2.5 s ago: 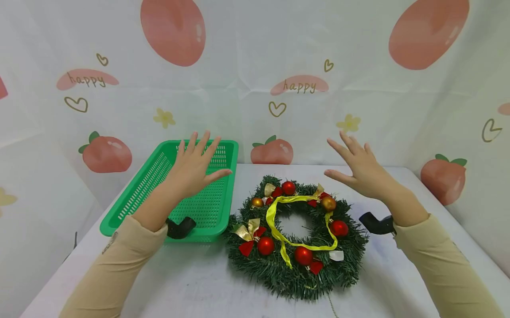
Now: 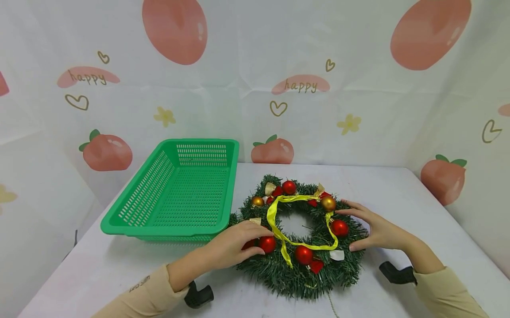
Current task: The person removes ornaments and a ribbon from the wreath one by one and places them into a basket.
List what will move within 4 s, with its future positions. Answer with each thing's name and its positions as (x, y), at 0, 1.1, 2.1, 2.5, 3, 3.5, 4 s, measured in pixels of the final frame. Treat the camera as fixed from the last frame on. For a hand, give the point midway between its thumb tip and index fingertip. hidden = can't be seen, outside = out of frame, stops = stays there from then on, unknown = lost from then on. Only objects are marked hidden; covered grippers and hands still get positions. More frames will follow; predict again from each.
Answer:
red ball ornament: (268, 245) (252, 212) (205, 163) (194, 162) (187, 169) (184, 174) (180, 193)
left hand: (267, 246) (249, 214) (201, 164) (190, 161) (183, 169) (179, 173) (178, 172)

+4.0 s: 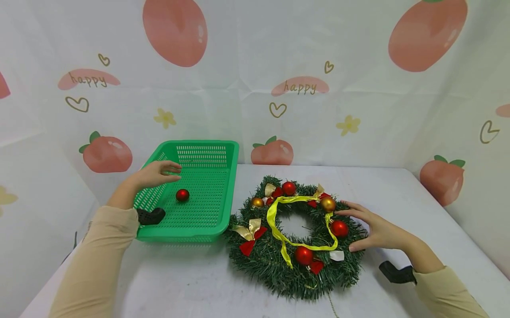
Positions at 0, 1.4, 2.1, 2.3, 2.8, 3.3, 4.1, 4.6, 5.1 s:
red ball ornament: (304, 256) (304, 256) (304, 257) (304, 257) (303, 257) (294, 247) (255, 205) (228, 182) (207, 170)
left hand: (178, 174) (297, 257) (306, 262) (306, 262) (304, 260) (295, 251) (252, 208) (223, 182) (202, 169)

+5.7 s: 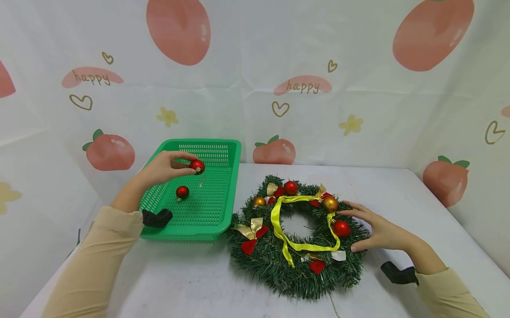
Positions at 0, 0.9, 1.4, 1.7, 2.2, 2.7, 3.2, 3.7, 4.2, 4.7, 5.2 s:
red ball ornament: (197, 167) (192, 177) (201, 198) stops
gold ball ornament: (259, 203) (259, 203) (259, 203) (259, 203) (259, 203) (259, 203) (259, 203) (261, 202) (263, 199) (267, 192) (274, 190)
left hand: (192, 166) (188, 178) (188, 181) (193, 173) (233, 178) (266, 190) (269, 197) (264, 203) (267, 202) (268, 192) (272, 188)

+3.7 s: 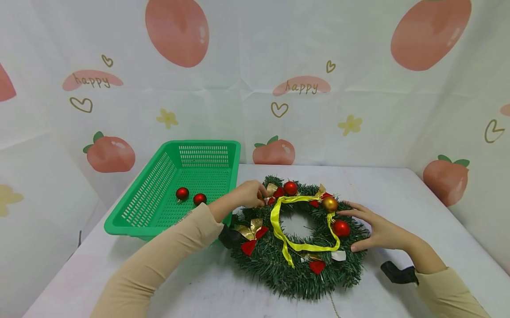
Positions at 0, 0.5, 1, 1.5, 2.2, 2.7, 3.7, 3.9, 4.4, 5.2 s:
gold ball ornament: (261, 202) (262, 199) (266, 193) (273, 190) (269, 195) (245, 186) (203, 171) (201, 171) (197, 172) (193, 177)
left hand: (264, 204) (266, 202) (267, 192) (271, 189) (266, 193) (242, 183) (199, 167) (196, 167) (192, 169) (189, 176)

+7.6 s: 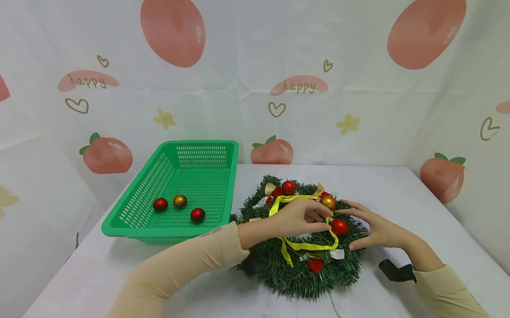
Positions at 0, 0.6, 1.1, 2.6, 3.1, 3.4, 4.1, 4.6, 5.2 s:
red ball ornament: (339, 228) (339, 228) (339, 228) (340, 234) (339, 226) (335, 219) (311, 210) (281, 200) (247, 182)
left hand: (329, 224) (342, 224) (339, 229) (339, 236) (338, 227) (334, 220) (308, 212) (278, 202) (242, 184)

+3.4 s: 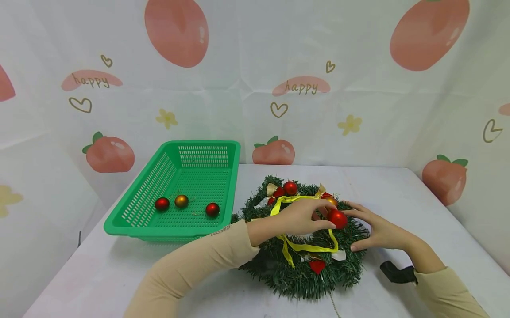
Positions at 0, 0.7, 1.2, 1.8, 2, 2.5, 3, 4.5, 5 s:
red ball ornament: (337, 220) (313, 210) (283, 200) (249, 182) (236, 178) (213, 170) (203, 174) (185, 213) (185, 213)
left hand: (335, 221) (309, 212) (280, 202) (244, 184) (231, 180) (209, 172) (198, 175) (194, 184) (232, 180)

